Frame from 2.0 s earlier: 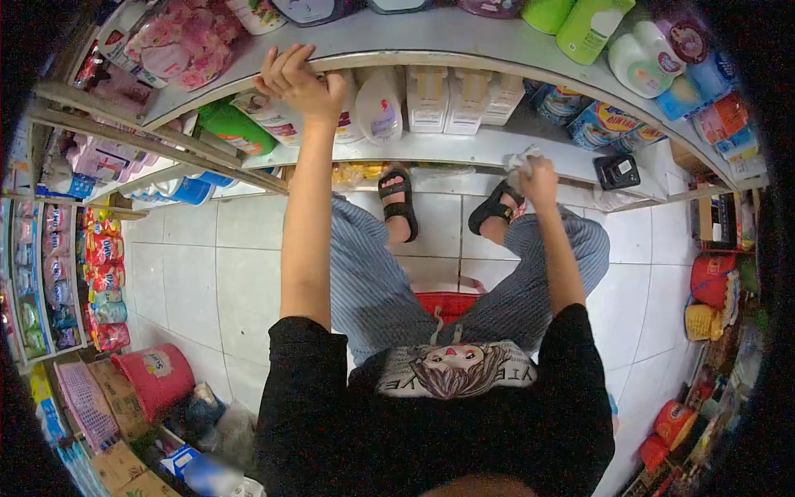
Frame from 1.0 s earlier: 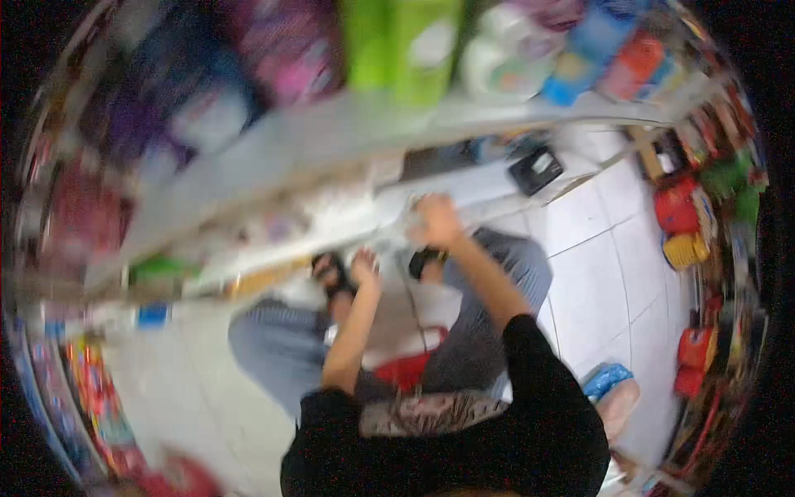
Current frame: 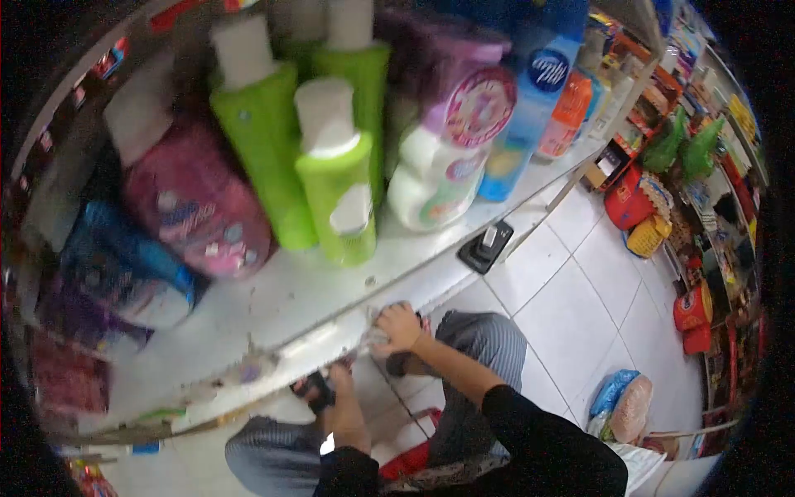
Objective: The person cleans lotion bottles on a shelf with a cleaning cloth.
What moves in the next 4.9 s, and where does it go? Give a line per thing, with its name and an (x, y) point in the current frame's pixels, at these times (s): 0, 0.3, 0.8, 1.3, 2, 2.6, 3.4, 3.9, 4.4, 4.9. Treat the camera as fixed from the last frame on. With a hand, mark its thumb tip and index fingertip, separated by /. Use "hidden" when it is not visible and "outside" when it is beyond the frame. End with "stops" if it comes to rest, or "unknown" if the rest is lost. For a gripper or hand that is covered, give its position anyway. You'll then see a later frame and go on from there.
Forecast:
grey cleaning cloth: (374, 333) (377, 343) (441, 417) hidden hidden hidden hidden hidden hidden hidden
green and yellow glue trap pack in clear plastic: hidden (347, 361) (360, 479) (384, 452) (416, 396) (412, 396) (416, 408) (420, 416) (416, 428) (407, 435)
left hand: (332, 354)/(338, 352) (338, 361)/(344, 364) (344, 494)/outside outside (330, 445)/(341, 432) (314, 443)/(319, 428) (331, 472)/(306, 464) (351, 468)/(331, 473) (359, 480)/(348, 478) (364, 495)/outside
right hand: (373, 347)/(379, 324) (374, 347)/(379, 328) (439, 402)/(425, 405) (405, 414)/(389, 418) (438, 385)/(422, 391) (424, 387)/(410, 394) (427, 404)/(414, 407) (426, 411)/(414, 411) (421, 418)/(410, 413) (420, 424)/(412, 417)

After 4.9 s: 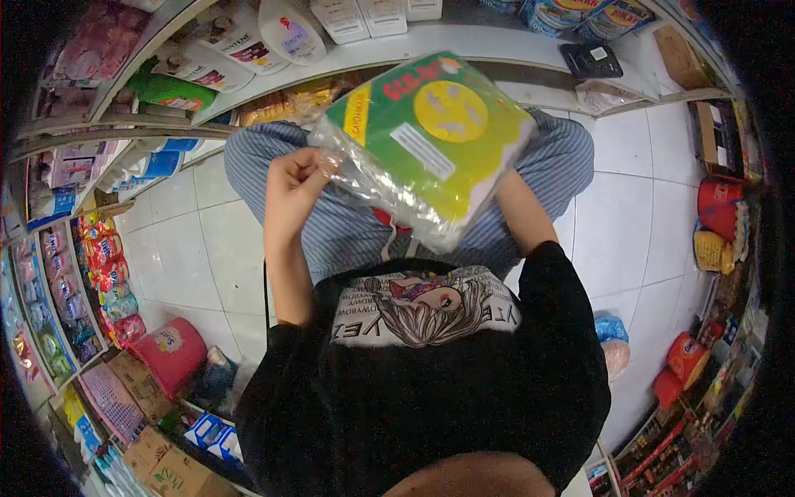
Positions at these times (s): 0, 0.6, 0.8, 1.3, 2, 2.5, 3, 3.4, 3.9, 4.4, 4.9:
grey cleaning cloth: hidden (478, 144) (477, 135) (444, 156) (447, 148) (451, 159) hidden hidden hidden hidden hidden
green and yellow glue trap pack in clear plastic: (425, 147) (400, 128) (402, 128) (409, 122) (414, 131) (407, 143) (408, 144) (403, 158) (405, 163) (401, 160) (409, 144)
left hand: (337, 159)/(337, 168) (327, 152)/(326, 168) (343, 146)/(344, 156) (376, 147)/(376, 155) (389, 147)/(389, 152) (388, 158)/(384, 165) (392, 158)/(388, 167) (385, 164)/(388, 171) (403, 160)/(404, 169) (385, 148)/(392, 157) (379, 151)/(381, 159)
right hand: (442, 165)/(438, 160) (456, 125)/(464, 123) (467, 103)/(472, 111) (423, 129)/(452, 127) (442, 117)/(449, 118) (434, 139)/(444, 126) (425, 145)/(438, 134) (431, 152)/(436, 151) (430, 161)/(435, 151) (431, 154)/(437, 148) (431, 131)/(437, 128)

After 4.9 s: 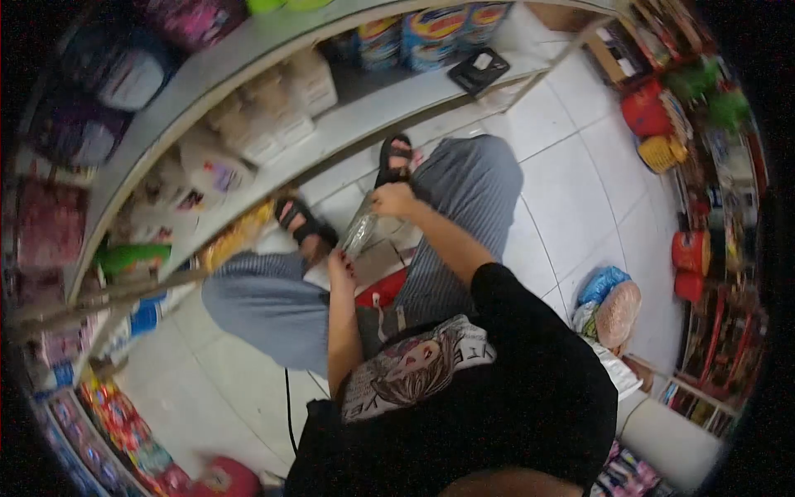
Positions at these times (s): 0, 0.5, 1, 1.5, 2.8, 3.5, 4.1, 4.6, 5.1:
grey cleaning cloth: hidden hidden hidden hidden hidden hidden (450, 128) (470, 91) (471, 93)
green and yellow glue trap pack in clear plastic: (360, 229) (356, 231) (356, 231) (357, 233) (352, 239) (351, 243) (358, 232) (364, 246) (361, 238)
left hand: (338, 247)/(342, 253) (342, 247)/(343, 254) (343, 246)/(347, 252) (374, 240)/(355, 219) (392, 234)/(371, 215) (393, 235)/(374, 221) (391, 230)/(374, 217) (398, 237)/(382, 223) (394, 238)/(381, 224)
right hand: (374, 208)/(378, 203) (374, 220)/(372, 205) (376, 219)/(380, 210) (377, 218)/(378, 211) (377, 213)/(377, 207) (376, 216)/(375, 209) (445, 78)/(487, 75) (467, 57)/(483, 53) (475, 57)/(494, 60)

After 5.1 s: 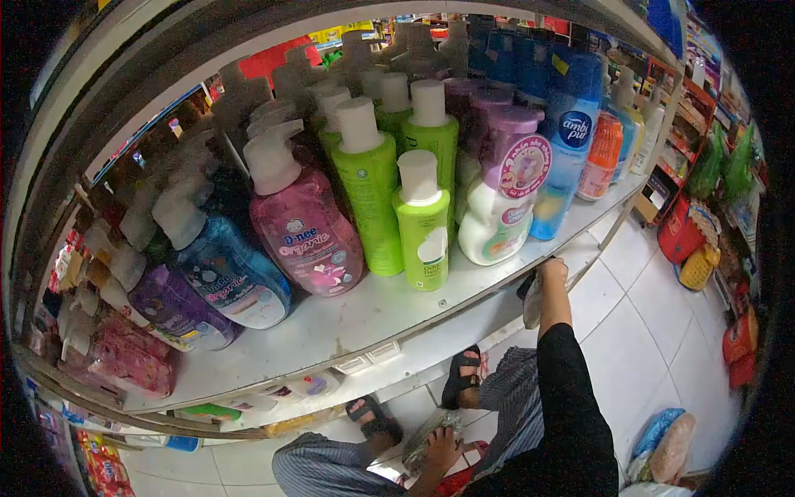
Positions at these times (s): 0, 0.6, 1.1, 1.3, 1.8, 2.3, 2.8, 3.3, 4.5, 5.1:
grey cleaning cloth: (533, 302) (532, 305) (533, 304) (534, 304) (538, 300) (496, 405) (455, 434) hidden hidden hidden
green and yellow glue trap pack in clear plastic: (430, 441) (430, 442) (432, 441) (432, 442) (413, 455) (423, 429) (421, 437) (428, 448) stops
left hand: (461, 442)/(450, 430) (464, 440)/(450, 429) (465, 443)/(453, 432) (463, 444)/(451, 433) (460, 441)/(444, 430) (437, 427)/(427, 422) (437, 425)/(433, 423) (448, 434)/(447, 434) (442, 430)/(439, 430) (448, 435)/(441, 432)
right hand: (536, 266)/(551, 263) (543, 278)/(554, 266) (545, 273)/(549, 267) (544, 274)/(549, 269) (538, 263)/(547, 264) (491, 382)/(494, 371) (442, 425)/(442, 413) (447, 430)/(452, 423) (448, 428)/(451, 418) (448, 430)/(447, 415)

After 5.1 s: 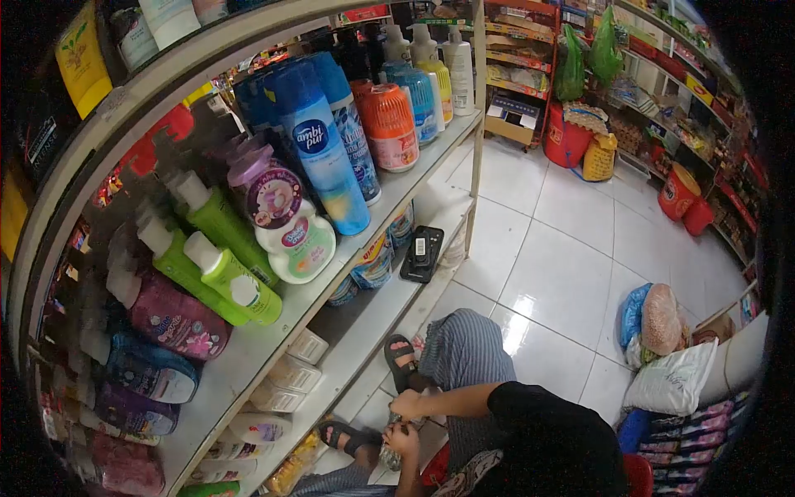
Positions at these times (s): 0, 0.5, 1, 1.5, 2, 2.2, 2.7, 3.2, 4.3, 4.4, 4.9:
grey cleaning cloth: hidden hidden hidden hidden (419, 410) (420, 410) (415, 401) (413, 390) hidden hidden (536, 369)
green and yellow glue trap pack in clear plastic: (394, 444) (394, 444) (396, 445) (406, 431) (415, 430) (415, 431) (412, 426) (394, 417) outside outside (456, 441)
left hand: (409, 424)/(403, 425) (410, 423)/(403, 423) (408, 421)/(403, 424) (418, 411)/(409, 412) (398, 413)/(390, 413) (398, 411)/(389, 411) (403, 414)/(396, 414) (381, 432)/(377, 437) outside outside (365, 444)/(371, 449)
right hand: (405, 421)/(398, 409) (404, 422)/(398, 412) (399, 415)/(403, 410) (398, 402)/(400, 397) (397, 409)/(393, 406) (398, 409)/(396, 407) (387, 376)/(392, 373) (377, 361)/(379, 363) (498, 399)/(476, 417) (521, 398)/(498, 417) (522, 344)/(511, 342)

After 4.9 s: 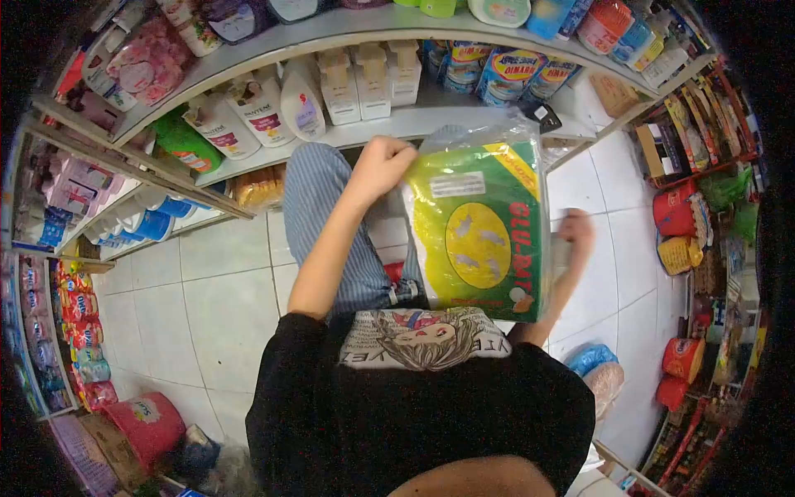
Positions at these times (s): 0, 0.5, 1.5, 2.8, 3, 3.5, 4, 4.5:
grey cleaning cloth: (558, 255) (515, 209) (482, 179) (514, 159) stops
green and yellow glue trap pack in clear plastic: (476, 224) (481, 224) (444, 212) (471, 224) (472, 227) stops
left hand: (411, 153)/(405, 167) (445, 146)/(433, 154) (371, 197)/(368, 182) (414, 175)/(408, 170) (417, 176)/(411, 174) (394, 186)/(396, 183) (405, 186)/(409, 181) (412, 190)/(411, 182)
right hand: (573, 217)/(564, 211) (477, 189)/(473, 193) (442, 186)/(447, 177) (432, 160)/(439, 157) (436, 159)/(441, 156) (421, 168)/(429, 164) (432, 168)/(440, 169) (434, 171)/(443, 171)

